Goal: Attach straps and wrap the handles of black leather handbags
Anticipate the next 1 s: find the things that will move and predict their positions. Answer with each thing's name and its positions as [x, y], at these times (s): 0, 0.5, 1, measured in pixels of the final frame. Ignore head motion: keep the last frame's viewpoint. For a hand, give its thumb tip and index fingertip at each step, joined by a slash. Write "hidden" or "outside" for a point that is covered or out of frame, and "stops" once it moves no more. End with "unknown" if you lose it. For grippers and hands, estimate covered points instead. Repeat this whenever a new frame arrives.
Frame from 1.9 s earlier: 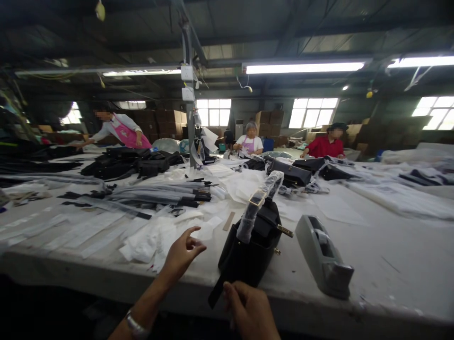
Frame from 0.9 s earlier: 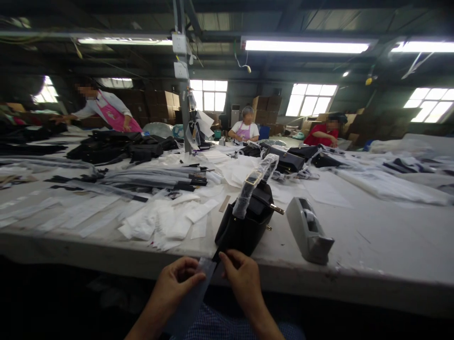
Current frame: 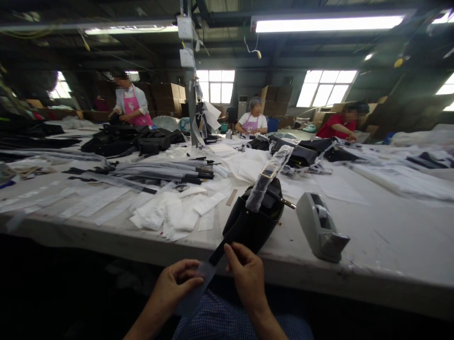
black leather handbag: [254, 217] [254, 216] [260, 208]
translucent plastic sleeve: [194, 290] [209, 283] [226, 251]
left hand: [204, 278]/[201, 266] [217, 264]/[216, 257] [236, 221]/[236, 221]
right hand: [226, 245]/[225, 249] [231, 244]/[228, 250] [240, 234]/[234, 238]

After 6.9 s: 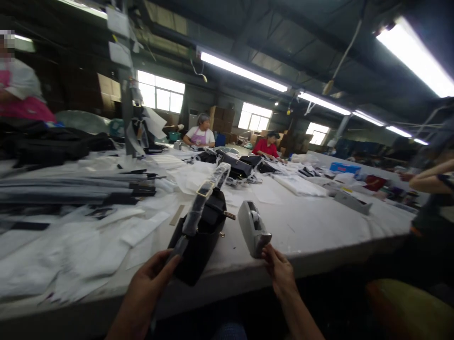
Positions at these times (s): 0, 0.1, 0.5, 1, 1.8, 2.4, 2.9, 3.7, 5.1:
black leather handbag: [200, 234] [199, 235] [195, 234] [192, 230] [192, 234] [190, 233] [190, 230] [198, 181] hidden
translucent plastic sleeve: [176, 253] [177, 251] [178, 254] [177, 255] [178, 257] [177, 257] [177, 256] [144, 169] hidden
left hand: [182, 257]/[179, 252] [181, 255]/[180, 250] [181, 256]/[180, 252] [180, 259]/[181, 256] [176, 258]/[177, 280] [175, 261]/[176, 283] [172, 261]/[170, 285] [128, 212]/[118, 190] [147, 228]/[152, 233]
right hand: [266, 246]/[266, 247] [262, 250]/[263, 251] [199, 263]/[197, 270] [180, 250]/[182, 263] [179, 257]/[178, 265] [176, 255]/[175, 276] [181, 256]/[166, 273] [188, 92]/[201, 105] unknown

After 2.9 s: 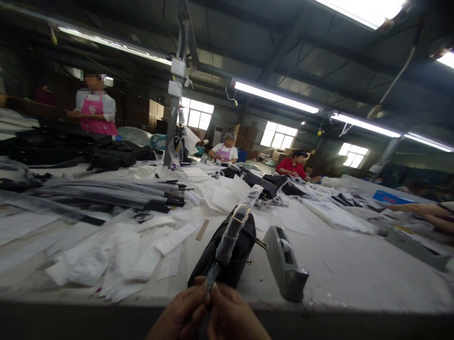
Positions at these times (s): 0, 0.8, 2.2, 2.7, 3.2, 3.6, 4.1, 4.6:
black leather handbag: [224, 251] [240, 204] hidden hidden [241, 246] [242, 247] [242, 251] [242, 254]
translucent plastic sleeve: [211, 278] [195, 187] hidden hidden hidden hidden hidden hidden
translucent plastic sleeve: hidden hidden hidden [177, 239] [181, 235] [185, 301] [174, 313] [159, 336]
left hand: [209, 283]/[202, 309] [177, 225]/[170, 202] [182, 241]/[184, 246] [185, 227]/[182, 224] [190, 223]/[189, 215] [203, 282]/[201, 280] [181, 304]/[173, 305] [173, 316]/[171, 318]
right hand: [219, 280]/[200, 294] [242, 125]/[248, 134] unknown

